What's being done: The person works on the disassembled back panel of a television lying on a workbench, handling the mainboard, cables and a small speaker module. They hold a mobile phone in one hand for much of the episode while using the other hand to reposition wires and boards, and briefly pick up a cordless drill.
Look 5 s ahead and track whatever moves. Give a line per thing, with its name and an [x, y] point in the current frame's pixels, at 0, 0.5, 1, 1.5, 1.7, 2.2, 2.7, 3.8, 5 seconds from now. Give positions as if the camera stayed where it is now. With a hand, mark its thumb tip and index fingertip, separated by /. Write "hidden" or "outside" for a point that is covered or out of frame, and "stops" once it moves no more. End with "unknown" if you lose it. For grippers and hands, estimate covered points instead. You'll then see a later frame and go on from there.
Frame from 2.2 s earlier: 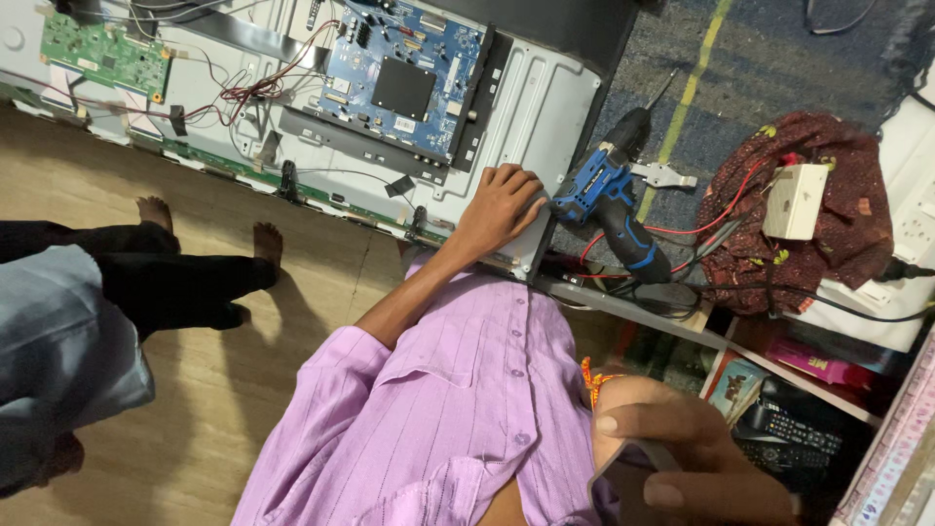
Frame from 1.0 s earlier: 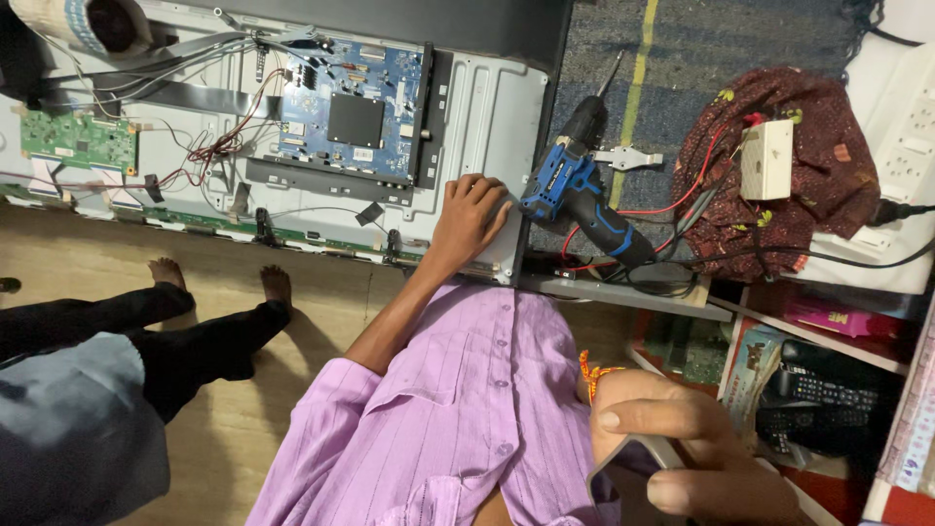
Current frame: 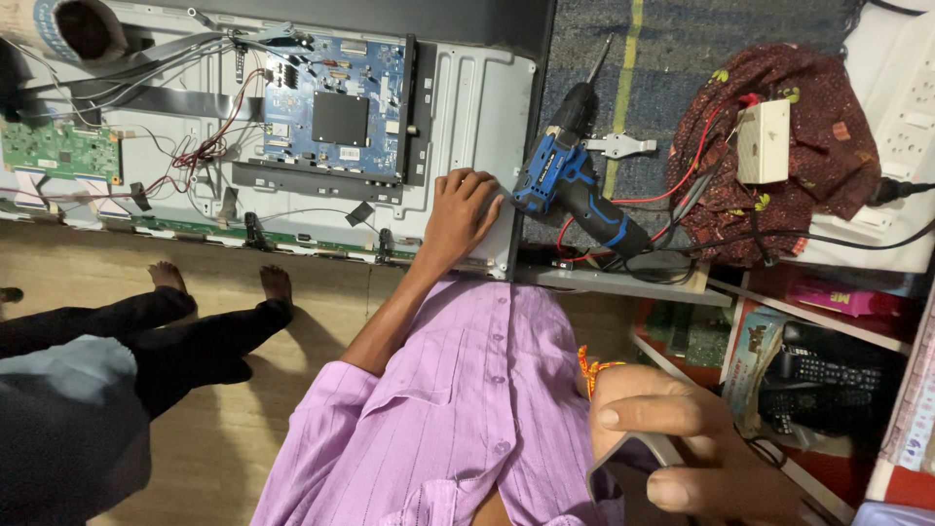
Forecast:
dark mobile phone: [634, 484] [629, 485] [628, 488] [630, 484] [630, 481] [627, 482] [627, 484] [626, 472] [659, 425]
left hand: [499, 202]/[496, 184] [500, 201]/[497, 184] [501, 201]/[497, 185] [501, 200]/[497, 184] [501, 202]/[497, 186] [501, 200]/[497, 185] [501, 199]/[497, 185] [502, 200]/[498, 185] [644, 331]/[689, 370]
right hand: outside/[668, 477] [694, 515]/[664, 460] outside/[667, 483] [667, 516]/[664, 474] [668, 519]/[665, 472] outside/[660, 475] [673, 520]/[665, 471] [681, 502]/[662, 459] [693, 406]/[724, 419]

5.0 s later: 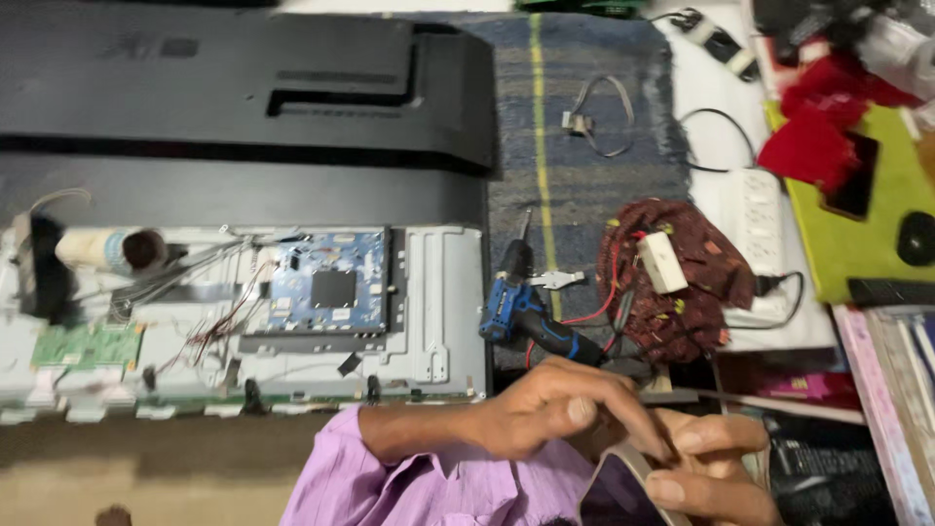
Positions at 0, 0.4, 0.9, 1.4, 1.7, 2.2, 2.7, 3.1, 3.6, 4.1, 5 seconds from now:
dark mobile phone: [622, 494] [638, 520] outside outside [634, 518] [626, 505] [622, 510] [618, 503] stops
left hand: [577, 402]/[632, 438] [519, 264]/[514, 260] [496, 283]/[492, 273] stops
right hand: [641, 467]/[670, 477] outside [657, 522]/outside [632, 485]/outside [620, 466]/[679, 499] [605, 452]/[659, 488] [647, 466]/[670, 525] [650, 469]/[655, 515] [639, 480]/[656, 521] [640, 499]/[654, 520] [652, 486]/[651, 510]

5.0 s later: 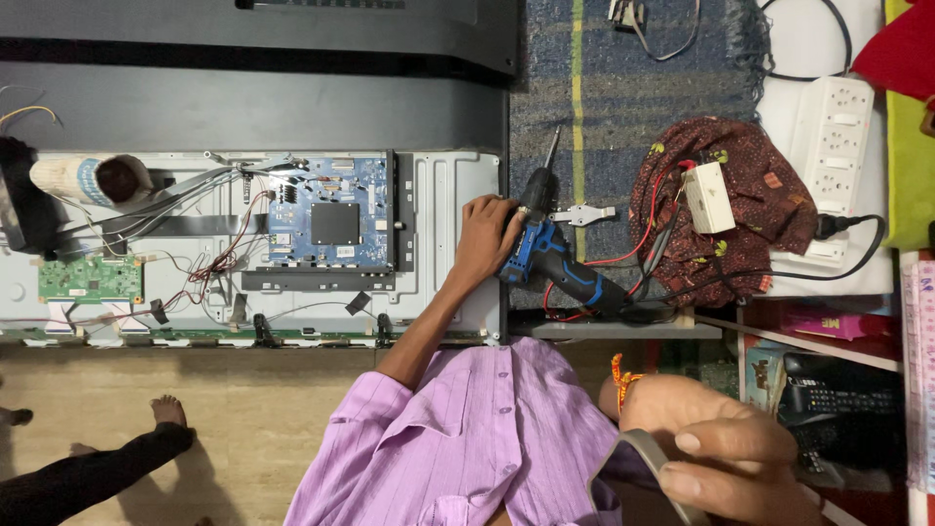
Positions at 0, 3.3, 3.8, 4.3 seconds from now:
dark mobile phone: [634, 481] outside outside outside
left hand: [520, 216]/[516, 203] [583, 496]/outside [526, 473]/[562, 493] [450, 335]/[501, 326]

